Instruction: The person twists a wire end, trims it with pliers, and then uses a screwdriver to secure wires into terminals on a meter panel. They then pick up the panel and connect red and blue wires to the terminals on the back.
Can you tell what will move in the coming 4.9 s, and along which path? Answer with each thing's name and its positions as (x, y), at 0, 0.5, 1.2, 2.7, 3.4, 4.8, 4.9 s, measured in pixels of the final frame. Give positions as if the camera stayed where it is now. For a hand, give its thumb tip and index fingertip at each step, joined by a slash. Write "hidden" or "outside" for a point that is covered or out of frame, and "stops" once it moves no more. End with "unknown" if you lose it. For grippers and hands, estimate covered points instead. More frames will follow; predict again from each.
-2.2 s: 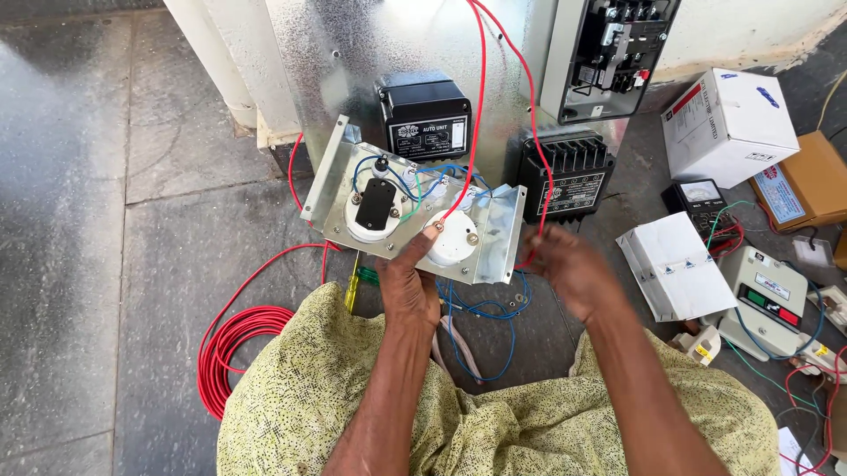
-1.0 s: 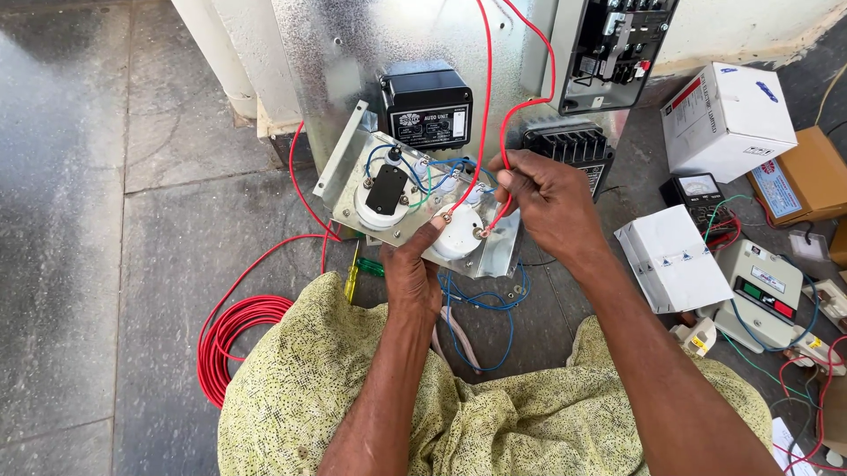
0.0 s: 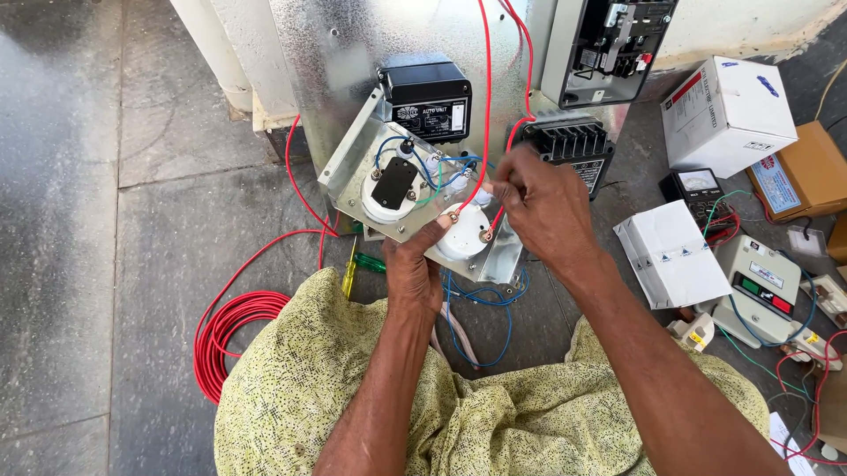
metal meter panel: (423, 198) (418, 196) (422, 197) (433, 197) (435, 198) (443, 196) (444, 196)
red wire with a kink: (529, 118) (533, 127) (537, 120) (534, 123) (538, 126) (546, 120) (547, 122)
smooth red wire: (488, 99) (488, 101) (493, 102) (493, 107) (496, 105) (492, 127) (492, 126)
right hand: (489, 184)/(505, 167) (488, 236)/(489, 212) (495, 227)/(505, 216) (488, 238)/(489, 226) (500, 230)/(499, 207) (519, 287)/(525, 277) (519, 287)/(525, 280)

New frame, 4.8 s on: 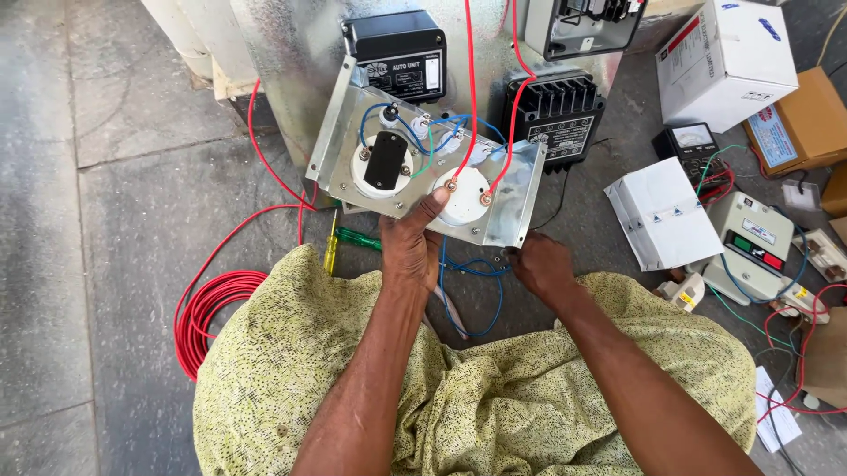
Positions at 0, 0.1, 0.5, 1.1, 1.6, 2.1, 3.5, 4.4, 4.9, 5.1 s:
smooth red wire: (474, 87) (473, 86) (475, 85) (481, 86) (482, 87) (482, 87) (485, 88) (489, 84) stops
left hand: (443, 196)/(418, 170) (443, 198)/(418, 172) (444, 199)/(420, 170) (446, 195)/(430, 172) (446, 195)/(430, 172) (447, 198)/(429, 173) (455, 197)/(440, 172) (410, 181)/(438, 175) (426, 185)/(437, 176) (430, 185)/(442, 178)
right hand: (509, 257)/(514, 247) (508, 257)/(514, 250) (557, 203)/(555, 201) (458, 193)/(459, 176) (459, 195)/(459, 179) (458, 196)/(458, 174) (473, 190)/(467, 178) (450, 222)/(441, 198) (450, 224)/(451, 197) (453, 223)/(448, 197)

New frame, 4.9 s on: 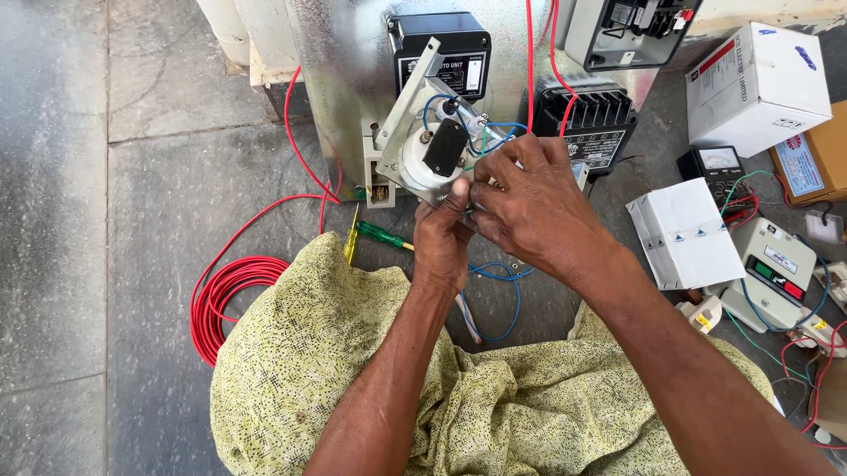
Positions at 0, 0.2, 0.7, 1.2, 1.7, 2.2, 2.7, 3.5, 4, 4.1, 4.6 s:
smooth red wire: (531, 87) (531, 86) (523, 85) (516, 93) (518, 93) (517, 93) (512, 93) (500, 95) (507, 97) (507, 97) (516, 95)
small brass washer: hidden hidden hidden hidden (496, 191) (496, 192) (490, 189) (479, 186) (481, 186) stops
left hand: (458, 184)/(467, 175) (461, 183)/(472, 178) (444, 181)/(466, 179) (477, 197)/(466, 168) (489, 203)/(472, 169) (488, 200)/(472, 171) (482, 199)/(458, 167) (468, 195)/(451, 165) (470, 190)/(452, 164) (470, 190)/(456, 165) (477, 195)/(454, 164)
right hand: (480, 224)/(483, 197) (483, 224)/(480, 197) (476, 217)/(470, 203) (525, 175)/(526, 179) (505, 190)/(514, 191) (504, 191)/(511, 184) (567, 162)/(566, 159) (581, 185)/(599, 171) (572, 172)/(624, 152) (540, 175)/(567, 150) (489, 198)/(493, 177)

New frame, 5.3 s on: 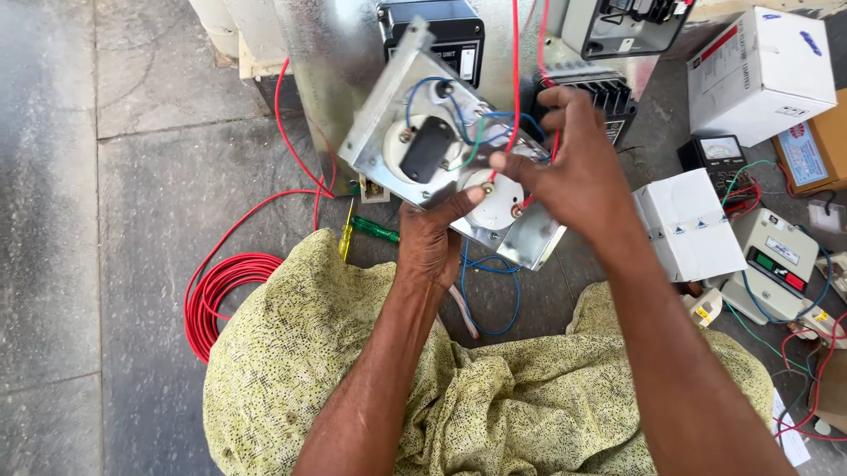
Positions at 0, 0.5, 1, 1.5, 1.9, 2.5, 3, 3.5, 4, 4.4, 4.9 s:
red wire with a kink: (552, 85) (573, 98) (564, 94) (563, 94) (559, 92) (561, 89) (560, 91) stops
smooth red wire: (516, 90) (498, 89) (504, 88) (507, 89) (503, 88) (504, 90) (506, 85) (512, 89) stops
left hand: (480, 197)/(460, 158) (476, 197)/(459, 161) (474, 193)/(456, 157) (468, 191)/(449, 159) (466, 190)/(439, 155) (465, 188)/(439, 153) (466, 190)/(437, 153) (473, 190)/(455, 162) (467, 187)/(451, 160) (463, 184)/(450, 160) (460, 182)/(447, 161)
right hand: (485, 158)/(540, 97) (485, 164)/(517, 113) (484, 195)/(486, 175) (485, 195)/(491, 177) (600, 163)/(600, 161) (518, 260)/(516, 244) (568, 204)/(571, 197) (486, 197)/(489, 174) (486, 196)/(487, 174) (485, 194)/(500, 176) (498, 161)/(512, 175)

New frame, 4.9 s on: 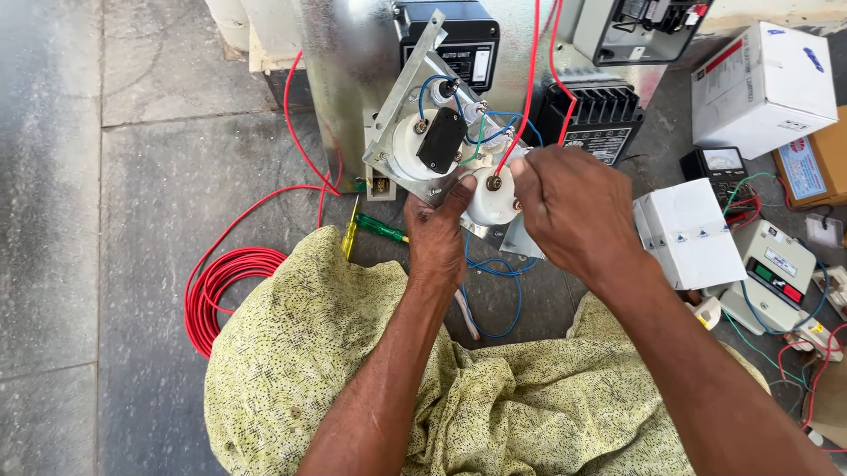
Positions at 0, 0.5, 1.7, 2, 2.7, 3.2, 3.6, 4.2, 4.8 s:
right hand: (514, 162)/(527, 177) (495, 193)/(514, 189) (503, 193)/(516, 177) (499, 184)/(515, 185) (511, 169)/(527, 189) (502, 169)/(521, 187) (500, 184)/(516, 179) (512, 194)/(522, 176) (522, 174)/(519, 180)

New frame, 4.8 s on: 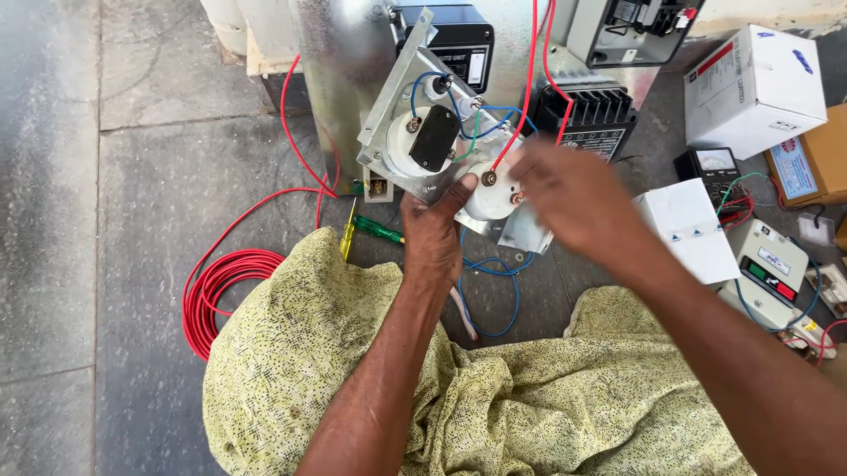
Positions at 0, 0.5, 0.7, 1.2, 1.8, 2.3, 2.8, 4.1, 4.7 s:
left hand: (473, 182)/(453, 152) (475, 186)/(458, 149) (478, 192)/(459, 152) (490, 194)/(467, 155) (484, 193)/(463, 153) (486, 192)/(470, 156) (484, 192)/(472, 160) (482, 188)/(469, 155) (486, 192)/(459, 150)
right hand: (521, 174)/(518, 180) (530, 207)/(529, 173) (522, 204)/(517, 175) (513, 215)/(516, 193) (533, 213)/(531, 176) (529, 208)/(523, 193) (532, 206)/(520, 192) (520, 213)/(516, 196) (516, 207)/(514, 192)

